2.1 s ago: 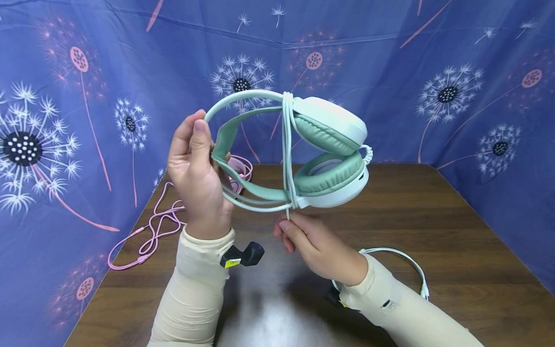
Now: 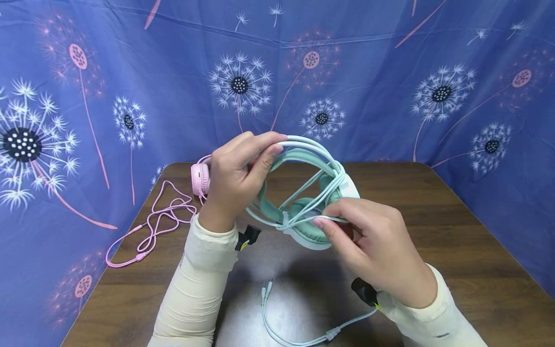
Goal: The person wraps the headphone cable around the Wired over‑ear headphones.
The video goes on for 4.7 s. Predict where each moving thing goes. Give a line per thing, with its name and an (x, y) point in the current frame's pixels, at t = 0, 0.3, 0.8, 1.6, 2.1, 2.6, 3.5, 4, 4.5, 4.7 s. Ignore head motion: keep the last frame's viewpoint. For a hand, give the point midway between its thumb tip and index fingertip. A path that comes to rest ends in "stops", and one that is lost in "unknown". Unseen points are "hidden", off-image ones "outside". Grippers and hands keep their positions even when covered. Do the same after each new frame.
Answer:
mint green wired headphones: (305, 193) (303, 204) (308, 219) (312, 224) (309, 234) (341, 267) (348, 242) (348, 224) (332, 181) (316, 168)
left hand: (287, 143) (299, 159) (308, 174) (301, 184) (288, 203) (289, 222) (285, 164) (270, 145) (238, 124) (225, 119)
right hand: (323, 226) (324, 227) (330, 229) (371, 221) (375, 230) (379, 242) unknown

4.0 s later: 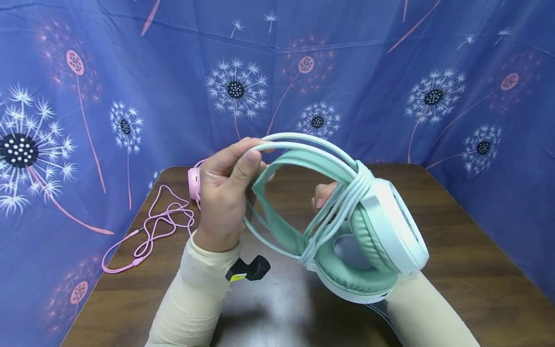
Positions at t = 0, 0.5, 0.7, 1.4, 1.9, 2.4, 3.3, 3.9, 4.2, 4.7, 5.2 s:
mint green wired headphones: (343, 224) (327, 182) (311, 169) (287, 150) (286, 154) (290, 164) (303, 197) (311, 221) (320, 237) (335, 264) (342, 218)
left hand: (266, 148) (235, 127) (222, 123) (203, 114) (218, 117) (246, 124) (293, 156) (298, 188) (294, 203) (279, 185) (251, 133)

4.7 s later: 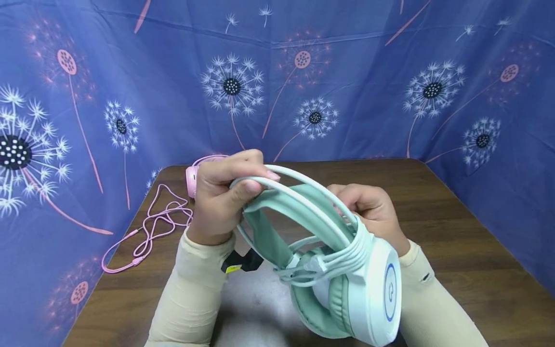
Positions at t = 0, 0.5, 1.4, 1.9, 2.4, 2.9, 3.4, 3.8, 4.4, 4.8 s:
mint green wired headphones: (330, 262) (338, 215) (319, 159) (338, 193) (405, 173) (420, 184) (414, 181) stops
pink wired headphones: (194, 178) (194, 178) (194, 178) (194, 178) (194, 178) (194, 178) (194, 178) (194, 178) (194, 178) (236, 173)
left hand: (272, 184) (244, 131) (259, 125) (287, 138) (287, 194) (278, 251) (278, 256) (278, 255) (218, 164) (202, 171)

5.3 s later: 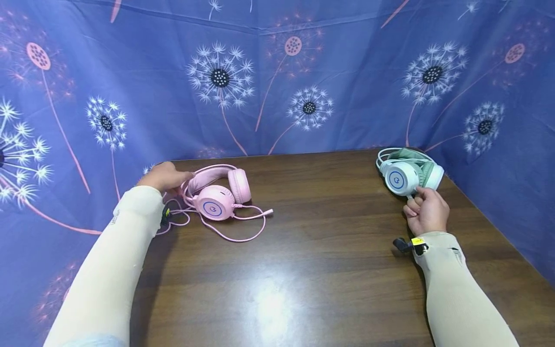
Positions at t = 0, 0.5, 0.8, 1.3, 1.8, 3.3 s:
pink wired headphones: (217, 192) (223, 192) (224, 191) (235, 173) (200, 156) (270, 248)
left hand: (192, 181) (202, 185) (208, 165) (200, 136) (148, 139) (250, 191)
right hand: (430, 194) (426, 194) (387, 193) (292, 201) (336, 203) (337, 227)

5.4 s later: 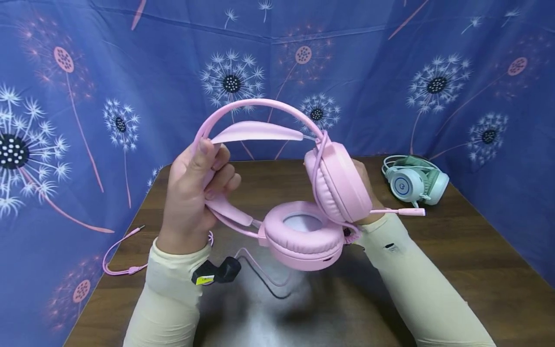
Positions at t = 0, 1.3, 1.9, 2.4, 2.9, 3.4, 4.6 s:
pink wired headphones: (290, 188) (236, 163) (242, 165) (304, 219) (263, 146) (252, 144) (250, 158)
left hand: (214, 153) (136, 132) (158, 122) (237, 161) (203, 135) (197, 137) (219, 140)
right hand: (333, 183) (390, 130) (363, 114) (353, 85) unknown

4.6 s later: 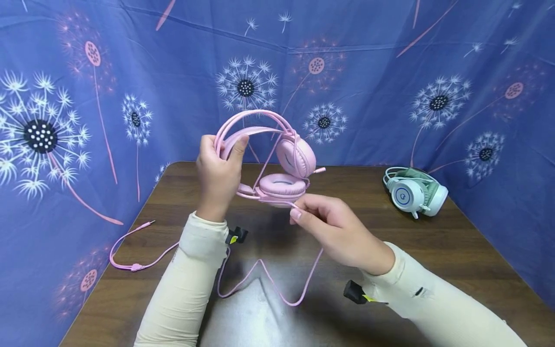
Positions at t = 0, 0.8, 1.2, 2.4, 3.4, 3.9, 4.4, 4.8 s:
pink wired headphones: (271, 160) (285, 186) (284, 205) (281, 214) (288, 209) (304, 193) (296, 174) (283, 157)
left hand: (240, 142) (263, 163) (263, 173) (242, 160) (245, 153) (247, 150) (243, 143) (227, 138)
right hand: (300, 221) (339, 188) (341, 193) (380, 161) (346, 172) unknown

